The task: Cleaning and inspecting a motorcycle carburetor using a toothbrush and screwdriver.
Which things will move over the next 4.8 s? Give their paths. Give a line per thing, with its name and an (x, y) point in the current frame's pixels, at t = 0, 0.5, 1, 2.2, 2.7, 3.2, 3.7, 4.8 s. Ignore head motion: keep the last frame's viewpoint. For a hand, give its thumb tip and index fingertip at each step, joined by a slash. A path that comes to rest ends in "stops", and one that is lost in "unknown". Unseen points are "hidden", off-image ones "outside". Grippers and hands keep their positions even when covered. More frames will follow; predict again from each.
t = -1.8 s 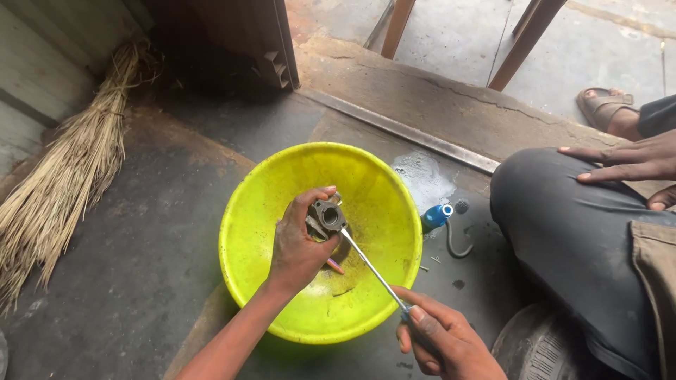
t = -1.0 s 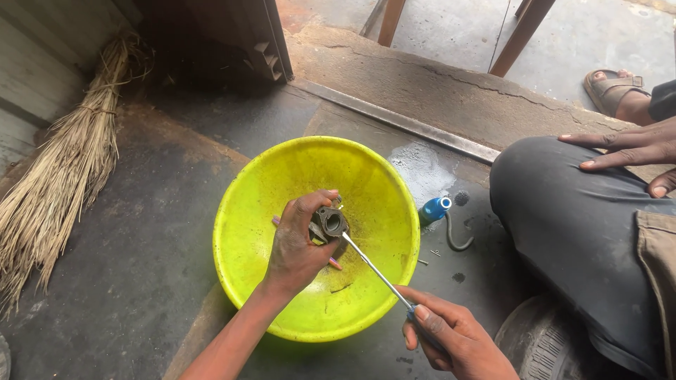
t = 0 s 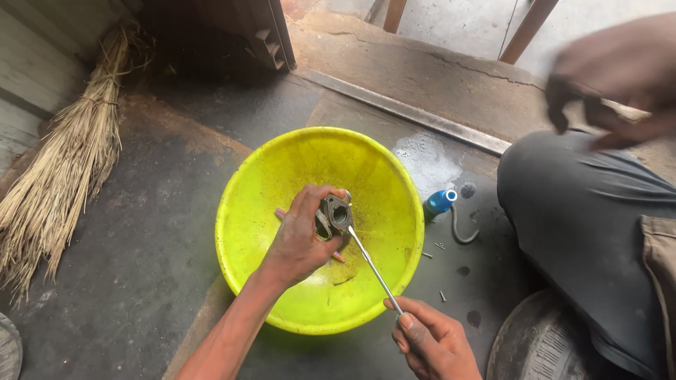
grey metal carburetor body: (332, 216) (330, 218) (331, 216) (325, 234) (325, 237) (320, 236) (314, 230) (326, 247)
blue-handled screwdriver: (389, 294) (387, 296) (389, 294) (417, 298) (431, 305) (419, 303) (402, 297) (408, 301)
dark flange gasket: (339, 213) (337, 215) (338, 213) (346, 223) (349, 232) (343, 228) (334, 224) (347, 231)
left hand: (345, 238)/(340, 193) (347, 239)/(341, 194) (348, 237)/(340, 191) (344, 253)/(328, 210) (339, 255)/(332, 217) (336, 252)/(325, 209) (330, 242)/(315, 209) (345, 253)/(325, 215)
right hand: (408, 319)/(389, 306) (409, 320)/(387, 308) (416, 317)/(392, 310) (437, 333)/(424, 303) (473, 339)/(446, 307) (449, 332)/(431, 309) (422, 331)/(408, 299) (426, 336)/(412, 299)

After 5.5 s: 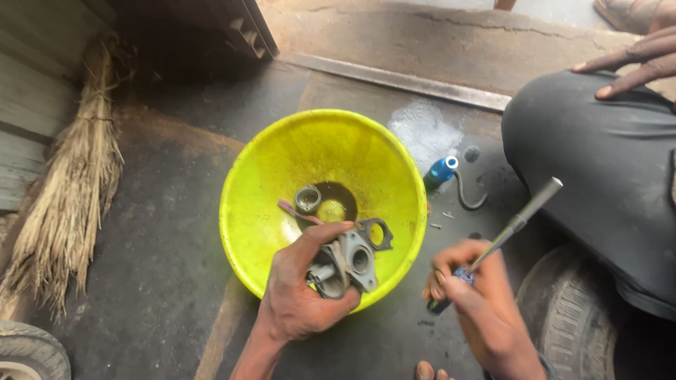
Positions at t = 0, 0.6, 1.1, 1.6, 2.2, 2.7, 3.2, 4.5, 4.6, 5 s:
grey metal carburetor body: (342, 266) (343, 271) (343, 259) (327, 254) (345, 257) (346, 259) (341, 256) (329, 248) (338, 252) (352, 254)
blue-handled screwdriver: (490, 250) (506, 228) (494, 241) (451, 285) (437, 269) stops
dark flange gasket: (375, 234) (476, 244) (453, 255) stops
left hand: (352, 286)/(346, 225) (350, 294)/(346, 231) (349, 283)/(342, 226) (341, 277)/(326, 220) (352, 282)/(346, 226) (345, 281)/(349, 229) (346, 281)/(337, 224) (348, 266)/(318, 213) (353, 266)/(325, 215) (361, 273)/(344, 219)
right hand: (453, 279)/(446, 259) (482, 249)/(480, 258) (476, 256)/(490, 246) (447, 301)/(461, 292) (362, 282)/(358, 263) (362, 282)/(362, 267) (412, 331)/(420, 328) (395, 282)/(390, 264) (377, 272)/(375, 252) (378, 260)/(370, 252)

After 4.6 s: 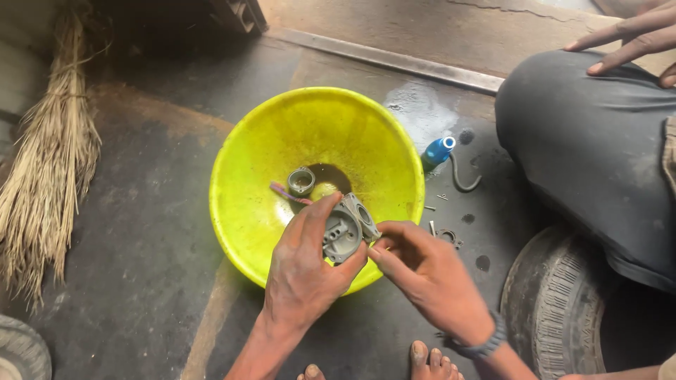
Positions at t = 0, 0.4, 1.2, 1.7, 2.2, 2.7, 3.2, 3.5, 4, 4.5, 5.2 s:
grey metal carburetor body: (346, 229) (358, 233) (361, 231) (363, 231) (358, 232) (342, 241) (362, 247) (354, 254) (342, 255) (350, 260) (350, 260)
left hand: (360, 244)/(334, 192) (367, 252)/(353, 196) (370, 244)/(355, 194) (364, 243)/(358, 199) (349, 227)/(355, 203) (336, 248)/(338, 195) (351, 238)/(365, 200) (349, 236)/(365, 216) (338, 234)/(344, 225) (347, 243)/(355, 230) (345, 240)/(352, 233)
right hand: (383, 252)/(381, 233) (384, 240)/(375, 233) (383, 243)/(376, 229) (379, 236)/(374, 234) (376, 228)/(373, 232) (448, 260)/(450, 255) (392, 246)/(378, 215) (383, 245)/(371, 219) (361, 235)/(358, 222) (373, 233)/(363, 224) (373, 245)/(366, 225)

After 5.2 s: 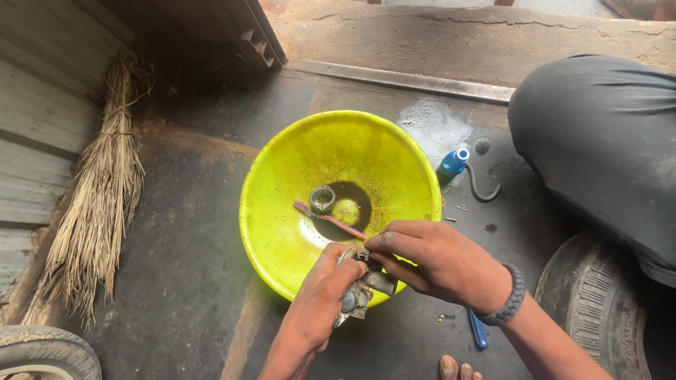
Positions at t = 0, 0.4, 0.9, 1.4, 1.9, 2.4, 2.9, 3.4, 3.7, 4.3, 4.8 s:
grey metal carburetor body: (361, 281) (355, 279) (360, 286) (374, 297) (371, 297) (371, 299) (363, 298) (373, 312) (372, 319) stops
left hand: (355, 262)/(363, 256) (352, 262)/(353, 254) (356, 267)/(361, 264) (372, 275)/(372, 280) (372, 272)/(363, 275) (370, 279)/(375, 277) (355, 279)/(378, 264) (362, 288)/(392, 273) (358, 292)/(392, 287) (368, 286)/(396, 282) (366, 284)/(392, 291)
right hand: (381, 265)/(373, 248) (371, 258)/(370, 248) (384, 273)/(374, 254) (406, 279)/(389, 263) (390, 277)/(385, 266) (397, 270)/(393, 272) (462, 302)/(438, 283) (412, 305)/(408, 295) (415, 310)/(413, 306) (415, 299)/(414, 293) (413, 300)/(414, 294)

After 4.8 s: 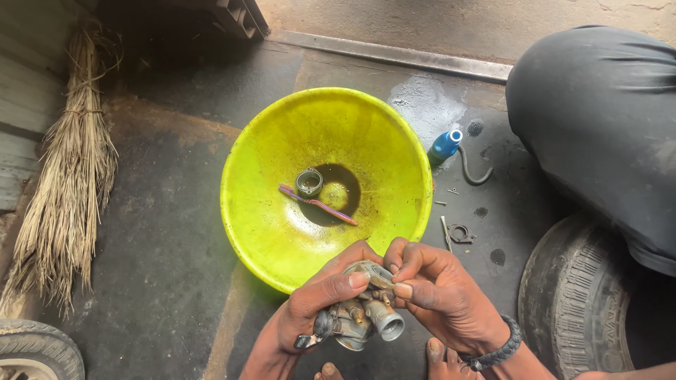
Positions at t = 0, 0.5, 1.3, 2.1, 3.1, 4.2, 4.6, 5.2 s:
grey metal carburetor body: (361, 305) (359, 303) (367, 273) (473, 249) (465, 251) stops
blue-handled screwdriver: (448, 240) (448, 240) (464, 264) (519, 328) (495, 323) stops
left hand: (355, 272)/(382, 277) (352, 266)/(379, 278) (348, 247)/(363, 225) (441, 226)/(459, 231) (436, 226)/(439, 228) (432, 231)/(446, 238) stops
right hand: (404, 287)/(405, 280) (401, 284)/(400, 280) (459, 285)/(474, 278) (534, 368)/(531, 330) (504, 356)/(497, 322) (500, 356)/(495, 323) stops

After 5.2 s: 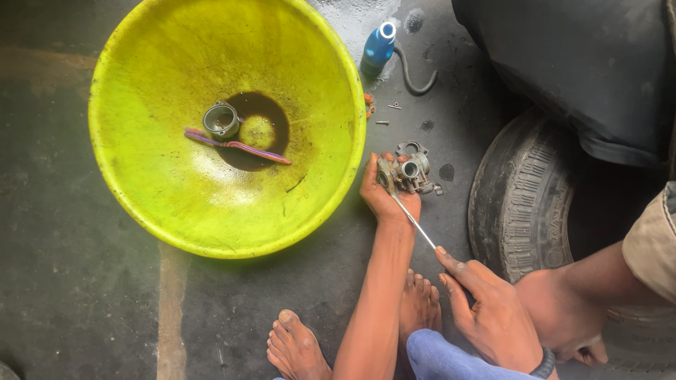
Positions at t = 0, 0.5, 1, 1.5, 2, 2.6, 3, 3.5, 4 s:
grey metal carburetor body: (406, 174) (404, 174) (408, 177) (404, 174) (407, 176) (406, 178) (403, 174) (404, 176) (392, 170)
left hand: (369, 156)/(385, 160) (369, 158)/(383, 159) (376, 162)/(388, 165) (367, 157)/(383, 159) (372, 159)/(387, 160) (370, 165)/(385, 165) (369, 158)/(383, 159) (370, 161)/(382, 166) (364, 149)/(366, 141)
right hand: (444, 281)/(438, 249) (439, 278)/(435, 246) (439, 277)/(434, 244) (443, 280)/(439, 248) (442, 279)/(438, 248) (439, 276)/(436, 244) (443, 282)/(440, 250) (445, 283)/(441, 250) (440, 267)/(447, 237)

